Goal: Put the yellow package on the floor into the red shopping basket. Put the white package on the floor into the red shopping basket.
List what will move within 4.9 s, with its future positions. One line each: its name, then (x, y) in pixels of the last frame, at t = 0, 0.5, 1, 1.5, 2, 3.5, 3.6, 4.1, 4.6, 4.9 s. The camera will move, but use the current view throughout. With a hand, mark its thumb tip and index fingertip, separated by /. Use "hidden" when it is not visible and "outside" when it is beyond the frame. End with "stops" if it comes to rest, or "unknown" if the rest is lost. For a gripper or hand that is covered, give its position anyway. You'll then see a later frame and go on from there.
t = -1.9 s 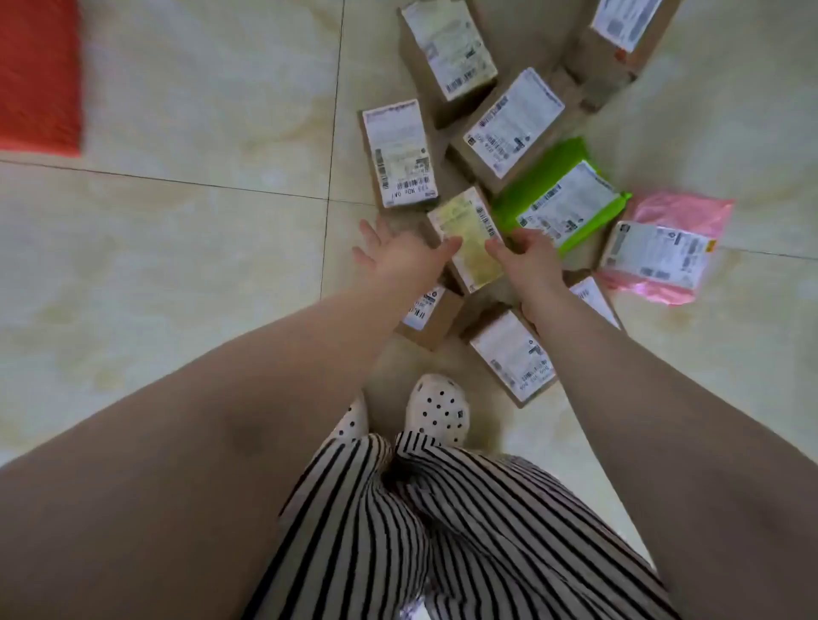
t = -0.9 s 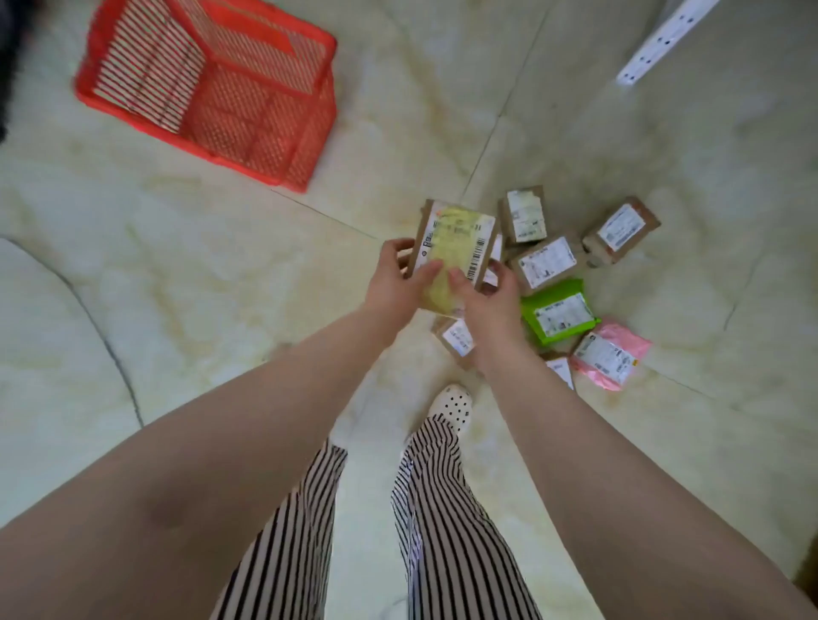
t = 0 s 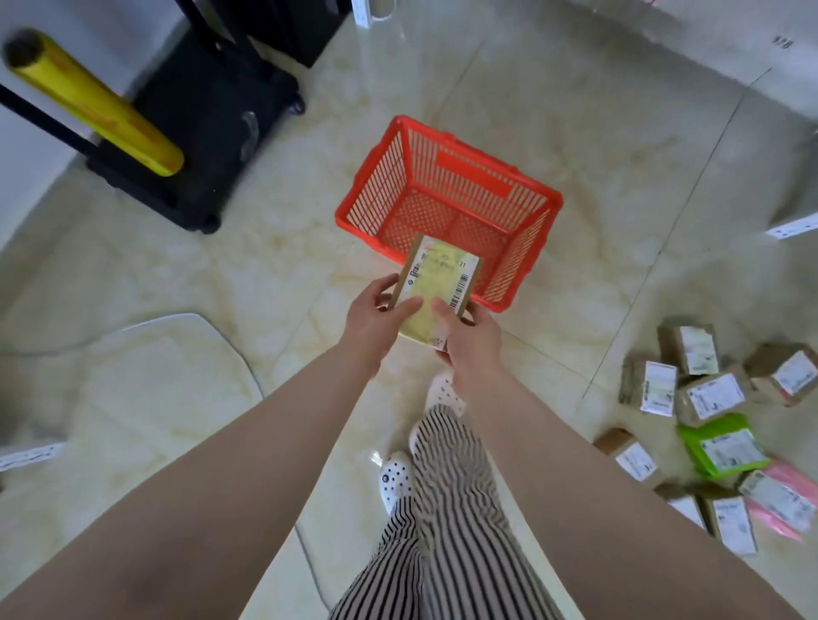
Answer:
yellow-labeled cardboard box: (436, 289) (413, 164) (421, 168) (416, 197) stops
small box covered by a white label: (652, 386) (652, 386) (652, 386) (652, 386) (652, 386) (652, 386) (652, 386) (652, 386) (656, 390) (689, 385)
left hand: (419, 296)/(400, 275) (397, 161)/(381, 162) (409, 159)/(394, 173) (409, 191)/(396, 208) (410, 195)/(394, 212) (747, 396)/(703, 389) (759, 392)/(711, 379) (745, 370)/(713, 353) (670, 377)/(650, 370) (701, 382)/(670, 358)
right hand: (435, 299)/(444, 293) (411, 164)/(422, 165) (419, 165)/(429, 169) (413, 195)/(423, 201) (411, 199)/(426, 208) (787, 453)/(763, 458) (791, 448)/(771, 456) (757, 406)/(723, 424) (662, 402)/(652, 403) (712, 396)/(713, 402)

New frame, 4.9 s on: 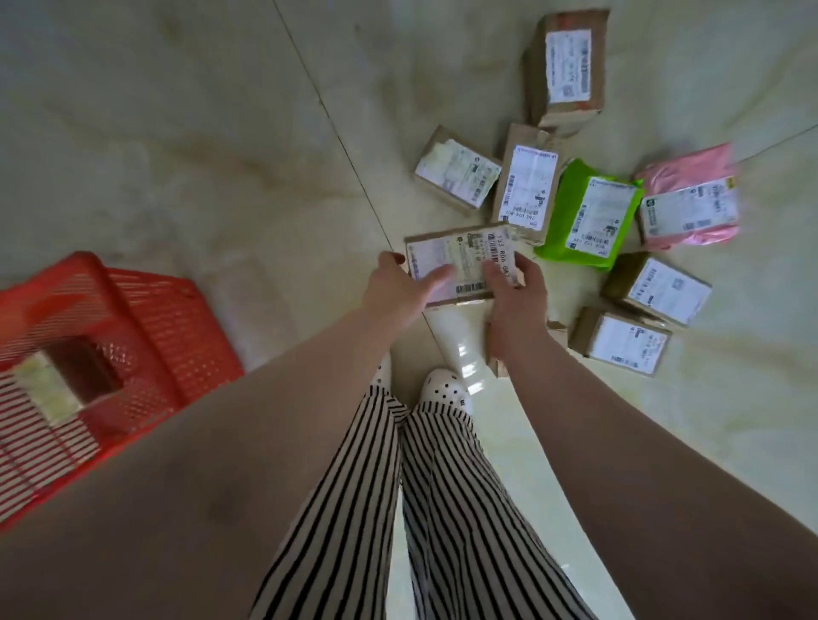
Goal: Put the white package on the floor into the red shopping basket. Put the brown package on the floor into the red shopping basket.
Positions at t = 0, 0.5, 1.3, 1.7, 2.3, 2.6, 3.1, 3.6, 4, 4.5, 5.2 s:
small box covered by a white label: (460, 265) (213, 301) outside outside (88, 363) (88, 362) (79, 363) stops
left hand: (453, 269)/(409, 262) (165, 377)/(176, 367) outside outside (59, 392)/(110, 391) (71, 386)/(106, 392) outside/(15, 448) outside (87, 539)/(101, 552) (334, 159)/(314, 178) (445, 136)/(409, 133)
right hand: (483, 265)/(499, 258) (194, 335)/(292, 269) outside outside (87, 386)/(105, 365) (80, 384)/(106, 364) outside/(2, 440) outside (316, 558)/(326, 573) (499, 206)/(504, 242) (476, 171)/(485, 190)

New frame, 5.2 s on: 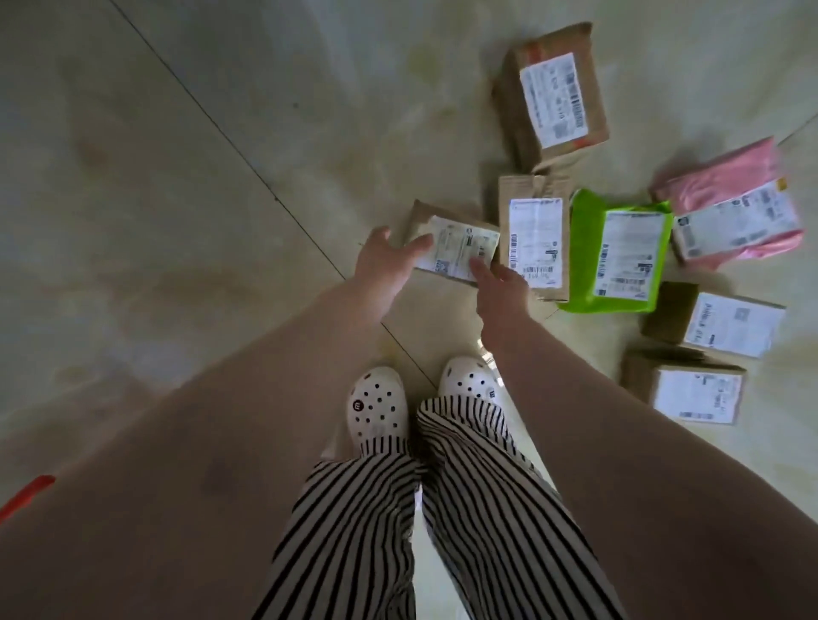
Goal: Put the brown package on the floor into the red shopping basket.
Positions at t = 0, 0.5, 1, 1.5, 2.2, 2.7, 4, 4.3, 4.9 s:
brown box with a torn pale label: (452, 245) (417, 267) (235, 504) outside outside outside (121, 510) stops
left hand: (430, 232)/(387, 226) (395, 270)/(336, 276) outside outside outside outside outside outside unknown
right hand: (474, 257)/(487, 266) (439, 280)/(472, 284) outside/(279, 524) outside outside outside outside outside unknown

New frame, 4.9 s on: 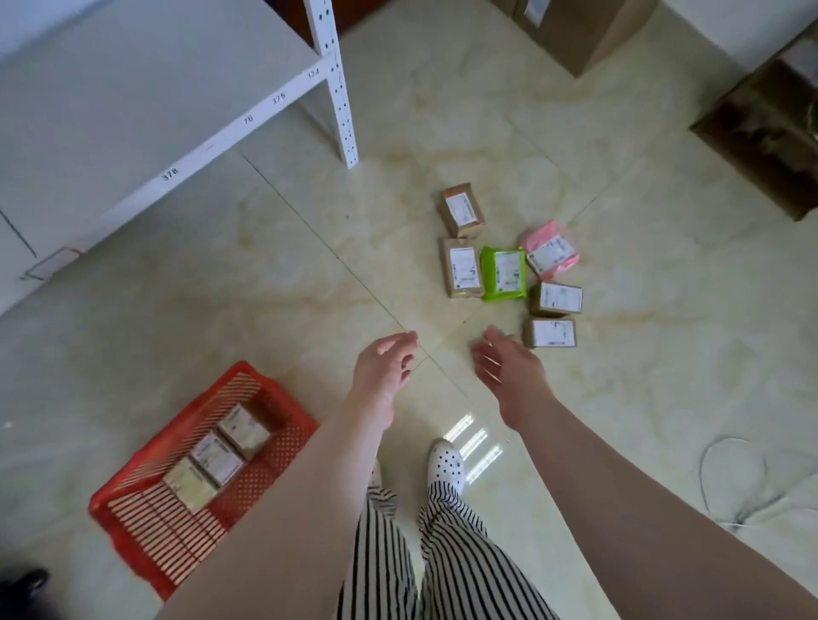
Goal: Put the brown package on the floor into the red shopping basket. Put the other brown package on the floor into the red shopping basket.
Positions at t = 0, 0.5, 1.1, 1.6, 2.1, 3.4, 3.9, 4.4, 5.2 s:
brown box with a white and blue label: (495, 352) (495, 352) (495, 352) (495, 352) (500, 353) (382, 476) outside (106, 606) (164, 493)
left hand: (417, 337)/(416, 338) (469, 242)/(463, 252) (586, 264)/(569, 271) (550, 355)/(527, 365) (499, 353)/(482, 363) (384, 518)/(378, 508) outside outside (156, 505)/(174, 507)
right hand: (483, 330)/(481, 337) (527, 262)/(521, 272) (624, 285)/(615, 293) (597, 332)/(593, 339) (523, 352)/(527, 353) (398, 501)/(402, 445) outside/(230, 614) outside/(121, 588) (166, 505)/(181, 482)

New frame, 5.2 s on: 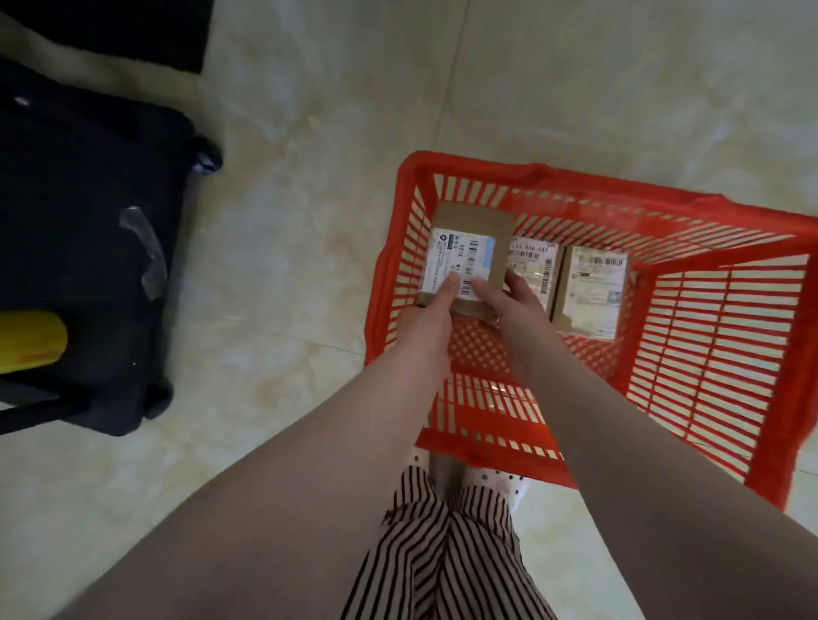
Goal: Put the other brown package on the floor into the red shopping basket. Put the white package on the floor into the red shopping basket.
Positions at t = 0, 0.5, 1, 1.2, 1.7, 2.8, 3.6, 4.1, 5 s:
left hand: (466, 271)/(448, 287) (458, 270)/(439, 286) (494, 273)/(476, 306) (762, 311)/(710, 329) unknown
right hand: (468, 283)/(485, 268) (464, 269)/(474, 258) (556, 291)/(546, 299) outside unknown

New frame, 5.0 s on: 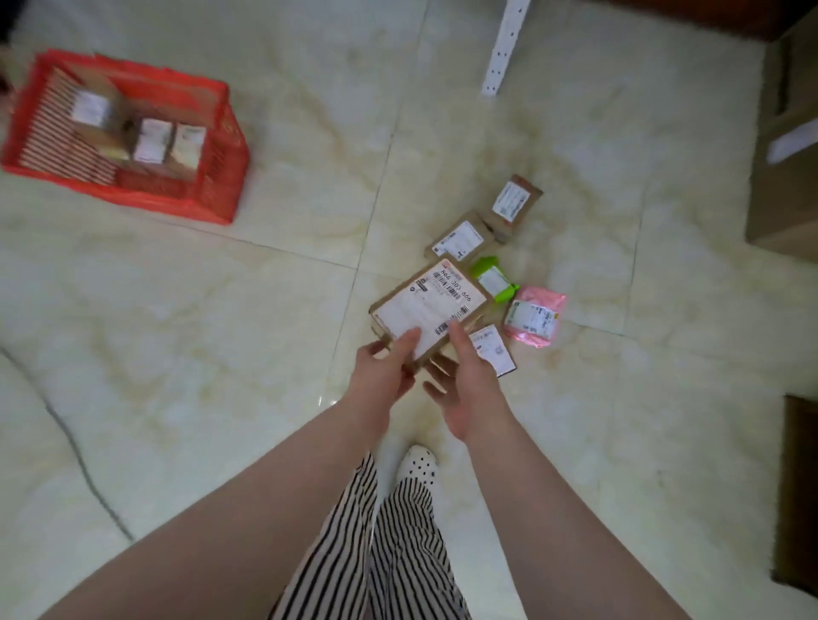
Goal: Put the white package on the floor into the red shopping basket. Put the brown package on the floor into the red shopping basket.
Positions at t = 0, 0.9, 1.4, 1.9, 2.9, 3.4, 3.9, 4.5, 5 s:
box with a large white label and red logo: (429, 311) outside outside outside (128, 114) (131, 120) (113, 111) (113, 111) hidden
left hand: (420, 329)/(396, 341) outside outside outside (103, 110)/(111, 134) (114, 123)/(112, 142) (56, 73)/(66, 98) outside outside
right hand: (440, 324)/(432, 336) outside outside outside (119, 115)/(144, 124) (123, 119)/(147, 129) (72, 74)/(93, 93) outside (29, 271)/(77, 280)

